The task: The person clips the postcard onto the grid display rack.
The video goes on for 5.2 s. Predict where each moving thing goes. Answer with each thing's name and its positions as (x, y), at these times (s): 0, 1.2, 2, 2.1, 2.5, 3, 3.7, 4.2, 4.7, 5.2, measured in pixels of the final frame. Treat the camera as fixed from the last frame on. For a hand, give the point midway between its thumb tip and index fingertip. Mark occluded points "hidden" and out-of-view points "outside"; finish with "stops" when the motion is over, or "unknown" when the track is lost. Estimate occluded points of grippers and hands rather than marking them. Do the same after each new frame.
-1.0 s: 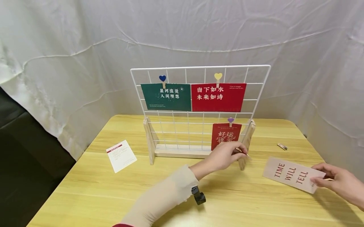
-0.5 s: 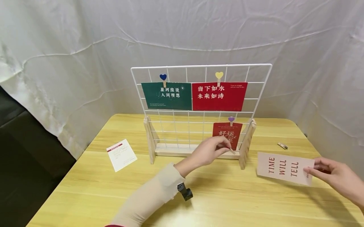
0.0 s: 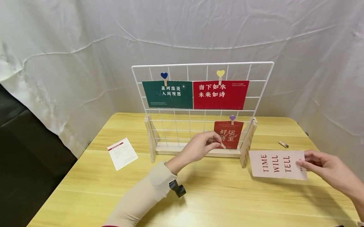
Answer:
pale pink TIME WILL TELL postcard: (278, 165) (248, 163) (235, 151) (234, 150) (226, 149) (218, 145) (210, 145) (205, 142) (201, 140) (199, 139)
red heart wooden clip: (221, 144) (202, 137) (197, 130) (197, 130) (198, 125) (198, 123) (200, 123) (202, 121) stops
left hand: (222, 144) (203, 137) (197, 130) (197, 129) (199, 123) (199, 122) (202, 121) (204, 118) (202, 116) (202, 115)
right hand: (299, 161) (268, 158) (252, 158) (250, 158) (240, 158) (232, 155) (222, 157) (216, 154) (211, 152) (209, 151)

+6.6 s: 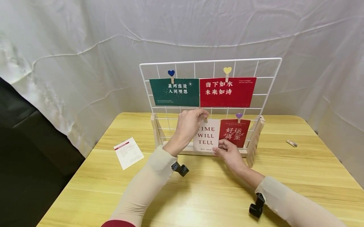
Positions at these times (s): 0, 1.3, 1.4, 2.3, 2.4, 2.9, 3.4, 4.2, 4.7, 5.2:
left hand: (208, 115) (205, 118) (205, 120) (195, 137) (193, 139) (183, 146) (171, 148) (154, 147) (140, 142) (131, 142)
right hand: (215, 147) (218, 152) (219, 153) (229, 157) (231, 156) (244, 157) (255, 155) (270, 146) (277, 142) (281, 140)

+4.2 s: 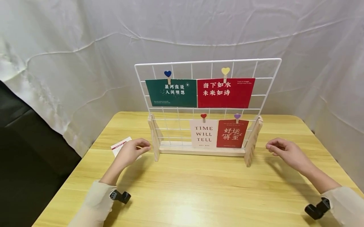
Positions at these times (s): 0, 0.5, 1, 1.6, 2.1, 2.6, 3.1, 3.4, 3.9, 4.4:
left hand: (151, 147) (138, 143) (128, 143) (122, 145) (120, 149) (120, 148) (120, 150) (120, 152) (121, 149) (122, 147)
right hand: (269, 146) (275, 141) (279, 140) (285, 139) (290, 139) (289, 140) (291, 142) stops

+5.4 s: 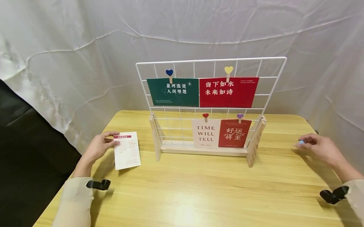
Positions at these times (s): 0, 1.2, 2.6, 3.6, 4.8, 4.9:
white postcard with red header stripe: (127, 150) (135, 149) (145, 149) (162, 141) (176, 136) (176, 136)
light blue heart wooden clip: (299, 144) (292, 139) (276, 136) (254, 134) (222, 130) (219, 128)
left hand: (120, 138) (127, 138) (136, 137) (155, 129) (168, 125) (168, 125)
right hand: (299, 142) (292, 135) (278, 133) (257, 132) (223, 128) (220, 127)

